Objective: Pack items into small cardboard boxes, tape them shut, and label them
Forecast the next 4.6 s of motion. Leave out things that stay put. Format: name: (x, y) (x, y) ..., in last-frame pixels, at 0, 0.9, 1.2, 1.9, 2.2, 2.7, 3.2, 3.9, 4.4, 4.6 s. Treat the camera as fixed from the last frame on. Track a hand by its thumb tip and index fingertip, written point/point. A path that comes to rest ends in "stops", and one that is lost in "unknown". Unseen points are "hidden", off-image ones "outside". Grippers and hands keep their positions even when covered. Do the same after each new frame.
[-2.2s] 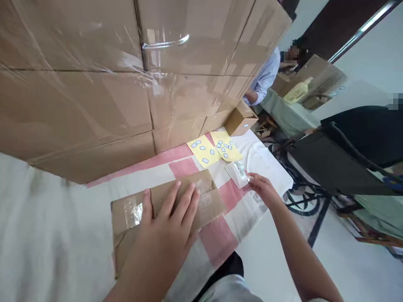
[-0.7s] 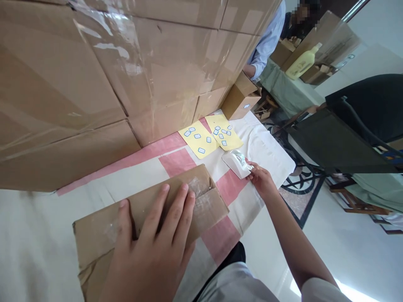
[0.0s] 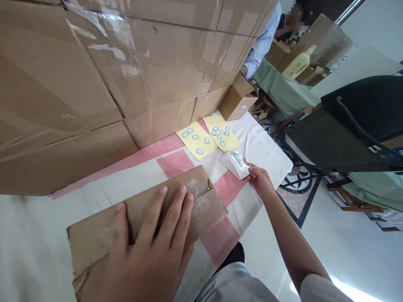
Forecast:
small taped cardboard box: (146, 231) (146, 230) (145, 228) (153, 228) (154, 224) (153, 221) (151, 224) (145, 287) (137, 287) (135, 291)
white tape dispenser: (235, 164) (236, 164) (235, 165) (235, 166) (233, 166) (247, 160) (246, 157) stops
strip of clear tape: hidden hidden hidden hidden hidden hidden hidden (141, 278) (126, 244) (124, 239)
left hand: (194, 235)/(194, 194) (194, 234)/(195, 194) (195, 235)/(194, 194) (189, 229)/(192, 197) (184, 229)/(192, 196) (182, 228)/(190, 196) (182, 229)/(192, 195) (143, 241)/(141, 198) (151, 237)/(130, 222) (143, 240)/(127, 228)
right hand: (248, 167)/(249, 172) (248, 172)/(253, 177) (250, 172)/(252, 177) (250, 171)/(251, 176) (248, 168)/(259, 151) (249, 166)/(262, 152) (249, 165)/(258, 157) (162, 268)/(150, 239) (135, 241)/(142, 168) (133, 239)/(143, 168)

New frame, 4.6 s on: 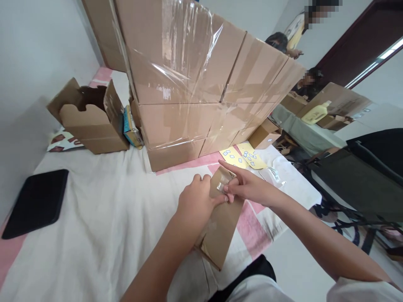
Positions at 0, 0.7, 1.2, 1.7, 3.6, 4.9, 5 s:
small taped cardboard box: (220, 220) (214, 227) (214, 233) (214, 226) (166, 216) stops
yellow sheet of labels: (251, 156) (251, 156) (251, 156) (251, 156) (255, 155) (265, 151) (263, 151)
strip of clear tape: (220, 187) (218, 197) (222, 198) stops
left hand: (224, 194)/(212, 190) (211, 183)/(213, 183) (219, 192)/(215, 186) (219, 191)/(215, 189) (304, 224)/(295, 216) (255, 159)/(257, 157) (254, 159)/(256, 156)
right hand: (224, 189)/(219, 162) (222, 197)/(217, 168) (223, 199)/(221, 170) (236, 205)/(226, 181) (264, 158)/(261, 157) (264, 158)/(260, 167) (263, 158)/(259, 165)

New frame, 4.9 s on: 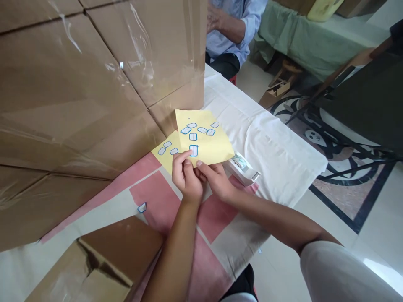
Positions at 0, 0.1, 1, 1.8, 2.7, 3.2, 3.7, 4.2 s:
left hand: (187, 161)/(193, 153) (186, 161)/(192, 152) (192, 154)/(195, 151) (181, 150)/(173, 146) (186, 151)/(179, 148) (180, 154)/(180, 150) (184, 200)/(172, 182) outside
right hand: (196, 160)/(201, 171) (199, 157)/(202, 167) (198, 155)/(202, 170) (198, 157)/(203, 177) (198, 154)/(210, 167) (191, 168)/(192, 159) (183, 189)/(185, 189) (205, 159)/(201, 161)

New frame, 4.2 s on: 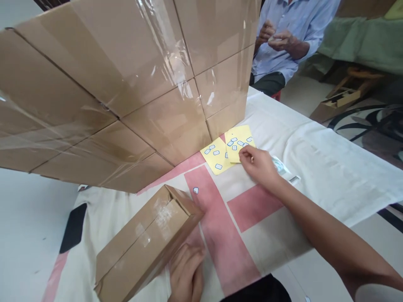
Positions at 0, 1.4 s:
left hand: (197, 258)/(207, 252) (212, 244)/(219, 240)
right hand: (243, 155)/(239, 157) (227, 173)/(221, 176)

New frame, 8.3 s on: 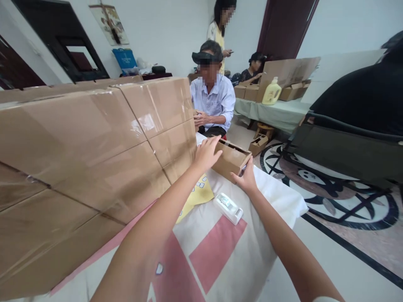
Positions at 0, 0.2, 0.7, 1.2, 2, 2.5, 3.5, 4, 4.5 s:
small taped cardboard box: (229, 161) (229, 159) (228, 159) (229, 158) (229, 158) (233, 157) (234, 157) (210, 141) (207, 141)
left hand: (220, 152)/(223, 138) (223, 150)/(227, 135) (226, 150)/(225, 140) (228, 142)/(229, 137) (228, 148)/(227, 151) (236, 154)/(235, 151) (180, 191)/(189, 180) unknown

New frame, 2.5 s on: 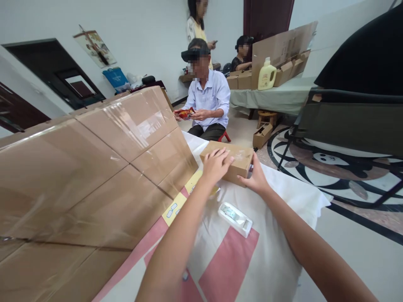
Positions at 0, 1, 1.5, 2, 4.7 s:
small taped cardboard box: (229, 162) (232, 160) (205, 145) (201, 146) (201, 146)
left hand: (233, 157)/(232, 152) (175, 212)/(184, 197) unknown

